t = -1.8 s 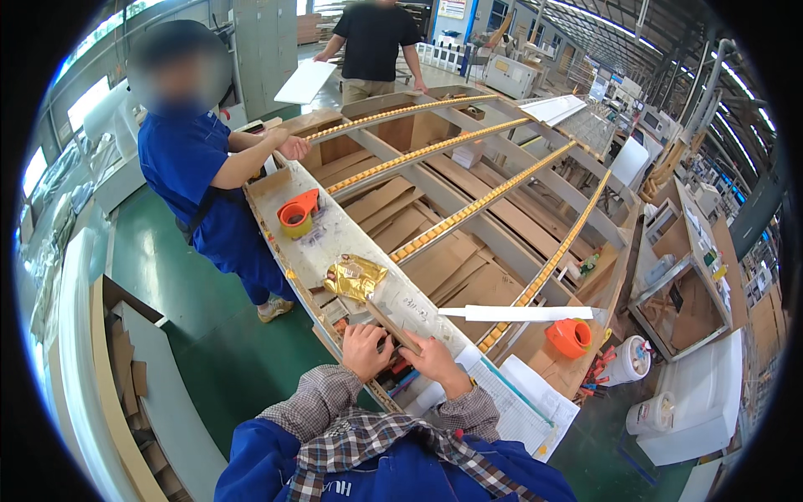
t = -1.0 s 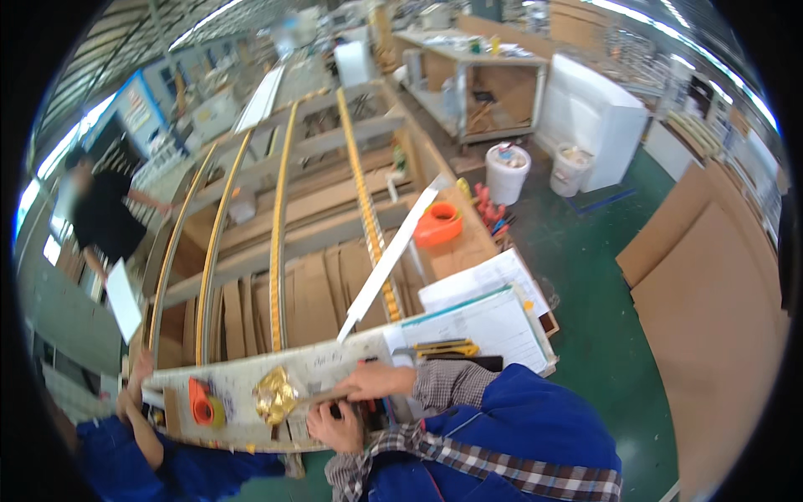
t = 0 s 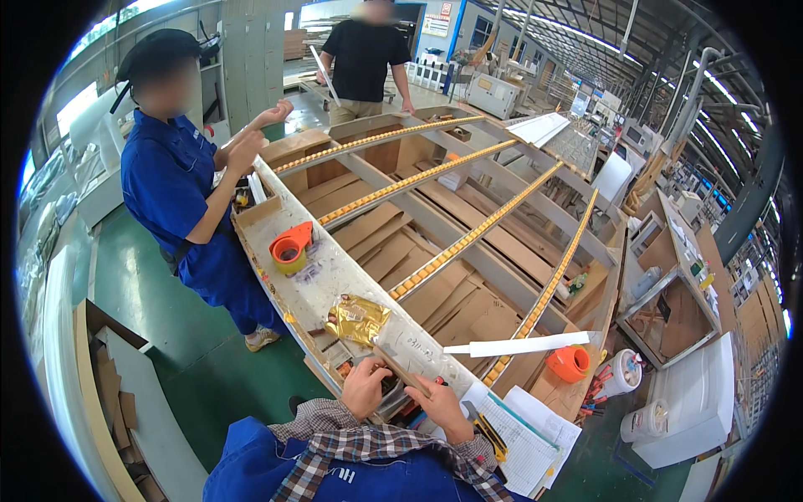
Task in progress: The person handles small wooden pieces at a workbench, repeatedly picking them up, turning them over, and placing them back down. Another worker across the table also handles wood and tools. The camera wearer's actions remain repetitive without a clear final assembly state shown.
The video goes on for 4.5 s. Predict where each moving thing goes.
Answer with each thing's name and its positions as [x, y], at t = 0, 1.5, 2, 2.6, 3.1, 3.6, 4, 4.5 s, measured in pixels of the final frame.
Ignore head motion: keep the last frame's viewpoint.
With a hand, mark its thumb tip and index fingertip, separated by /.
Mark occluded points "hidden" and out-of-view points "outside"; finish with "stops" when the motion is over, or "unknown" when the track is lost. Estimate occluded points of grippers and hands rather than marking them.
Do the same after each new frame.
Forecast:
left hand: [382, 381]/[388, 373] [377, 365]/[372, 344] [404, 402]/[391, 383] [398, 401]/[391, 394] [398, 399]/[388, 390] [399, 390]/[387, 382] [382, 365]/[375, 336] [376, 357]/[371, 336]

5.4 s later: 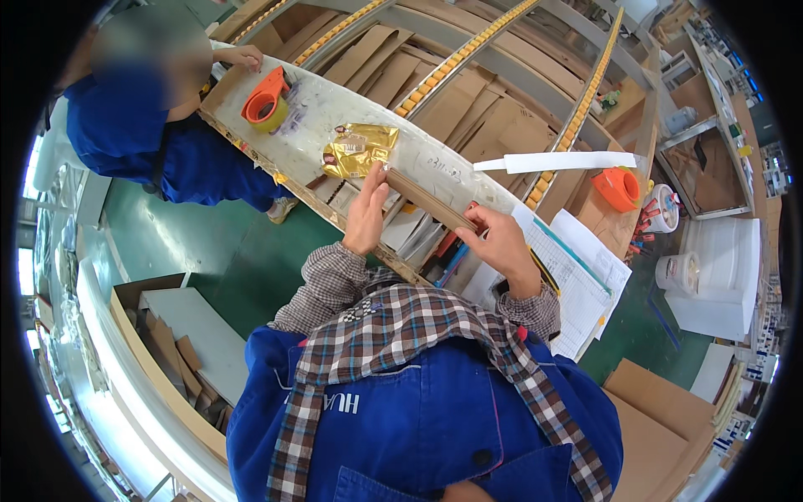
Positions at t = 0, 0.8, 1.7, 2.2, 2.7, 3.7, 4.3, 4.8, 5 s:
left hand: [383, 184]/[375, 161] [392, 199]/[389, 184] [404, 215]/[407, 209] [404, 212]/[408, 200] [410, 212]/[410, 200] [399, 196]/[418, 176] [406, 203]/[426, 188] stops
right hand: [458, 233]/[466, 220] [461, 224]/[461, 211] [450, 231]/[455, 205] [448, 232]/[456, 204] [450, 231]/[456, 205] [448, 233]/[454, 203] [448, 232]/[457, 211] stops

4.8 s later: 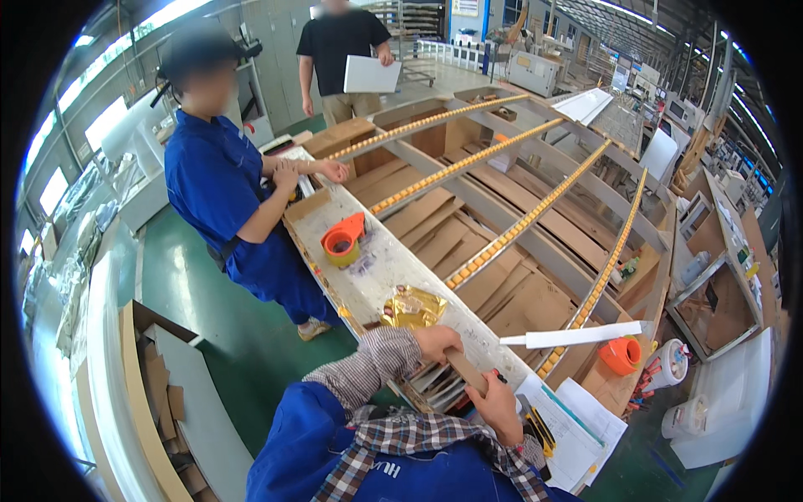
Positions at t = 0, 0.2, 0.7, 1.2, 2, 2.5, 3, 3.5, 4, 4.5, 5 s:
folded brown cardboard strip: [463, 368] [462, 365] [461, 366] [460, 365] [458, 363] [457, 367] [460, 366] [486, 347] [424, 388] [423, 396] [431, 391]
left hand: [440, 365]/[458, 353] [440, 364]/[459, 352] [440, 365]/[459, 353] [440, 364]/[459, 353] [433, 374]/[425, 354] [439, 410]/[439, 386] [436, 401]/[425, 398] [442, 397]/[433, 393] [405, 360]/[403, 344] [412, 370]/[409, 368] [422, 369]/[417, 370]
right hand: [467, 388]/[480, 377] [466, 389]/[480, 376] [466, 390]/[479, 379] [473, 384]/[478, 377] [470, 384]/[476, 378] [470, 389]/[476, 382] [474, 387]/[479, 381] [492, 379]/[499, 372] [439, 411]/[449, 403] [432, 421]/[446, 412] [444, 415]/[456, 410]

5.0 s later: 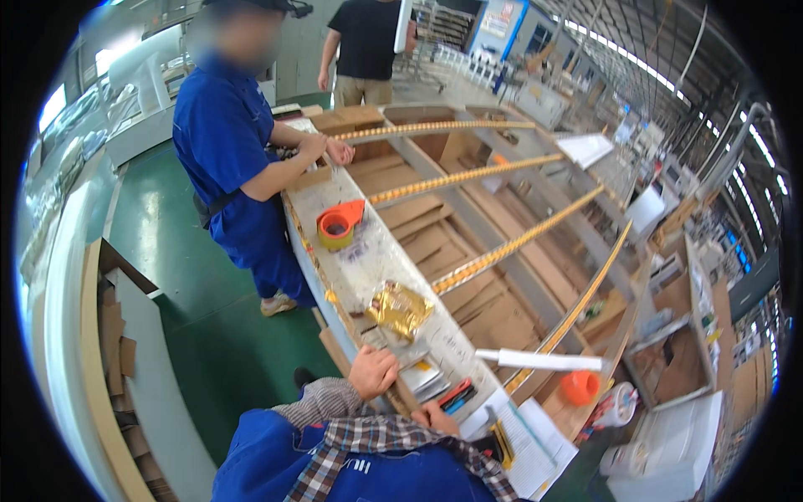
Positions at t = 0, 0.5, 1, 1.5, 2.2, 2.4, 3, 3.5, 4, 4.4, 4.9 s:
folded brown cardboard strip: [401, 390] [405, 394] [404, 381] [483, 358] [479, 388] [481, 415] [480, 391] [473, 395] [484, 361] [502, 370] [492, 403]
gold foil packet: [400, 310] [400, 310] [400, 310] [400, 310] [400, 310] [400, 310] [400, 310] [400, 310] [397, 309] [344, 279] [347, 270]
left hand: [396, 367]/[392, 367] [396, 364]/[391, 365] [392, 328]/[391, 308] [381, 323]/[375, 310] [376, 324]/[362, 329] [376, 324]/[362, 329] [379, 325]/[367, 331] [377, 322]/[364, 330] [371, 304]/[367, 291] [317, 262]/[321, 255] [384, 348]/[383, 331]
right hand: [410, 415]/[421, 412] [409, 412]/[425, 405] [409, 409]/[420, 395] [461, 382]/[467, 377] [449, 368]/[447, 368] [448, 375]/[447, 377] [451, 374]/[450, 378] [447, 372]/[446, 379] [445, 370]/[446, 375] [462, 373]/[456, 382] [441, 389]/[432, 395]

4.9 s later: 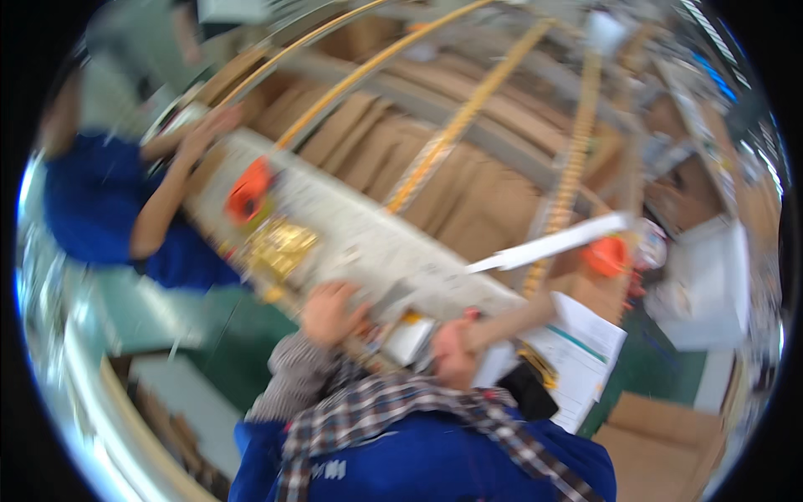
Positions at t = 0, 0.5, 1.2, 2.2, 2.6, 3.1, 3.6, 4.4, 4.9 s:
folded brown cardboard strip: [509, 324] [501, 328] [529, 299] [396, 337] [394, 336] [384, 333] [510, 315] [406, 331] [377, 342]
left hand: [364, 308]/[354, 290] [368, 304]/[354, 293] [351, 311]/[337, 305] [366, 296]/[352, 301] [363, 286]/[350, 295] [365, 288]/[351, 293] [364, 287]/[352, 295] [355, 283]/[346, 294] [310, 317]/[345, 287]
right hand: [445, 331]/[438, 341] [456, 322]/[451, 325] [484, 314]/[482, 322] [401, 357]/[417, 353] [400, 357]/[412, 349] [404, 353]/[406, 346] [453, 318]/[454, 318] [416, 357]/[419, 343] [399, 362]/[411, 352]

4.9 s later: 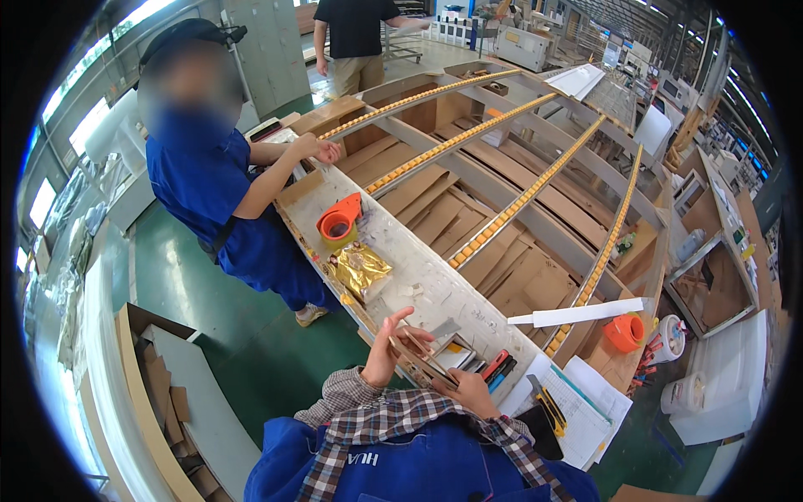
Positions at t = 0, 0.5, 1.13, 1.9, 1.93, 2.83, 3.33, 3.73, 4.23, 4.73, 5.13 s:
folded brown cardboard strip: [423, 359] [435, 355] [431, 357] [455, 348] [455, 347] [455, 348] [454, 349] [460, 336] [452, 341] [455, 346] [415, 354]
left hand: [381, 317]/[413, 306] [404, 308]/[428, 315] [421, 324]/[418, 335] [433, 332]/[440, 334] [433, 332]/[440, 333] [431, 326]/[436, 321] [427, 321]/[430, 311] [423, 314]/[428, 305] [428, 334]/[424, 314] [426, 327]/[424, 329] [379, 325]/[386, 333]
right hand: [434, 384]/[444, 380] [436, 379]/[451, 374] [435, 378]/[446, 361] [464, 366]/[471, 353] [463, 366]/[470, 353] [460, 368]/[464, 350] [462, 371]/[469, 350] [475, 356]/[483, 342] [485, 360]/[486, 354] [488, 350]/[483, 352] [438, 373]/[444, 360]

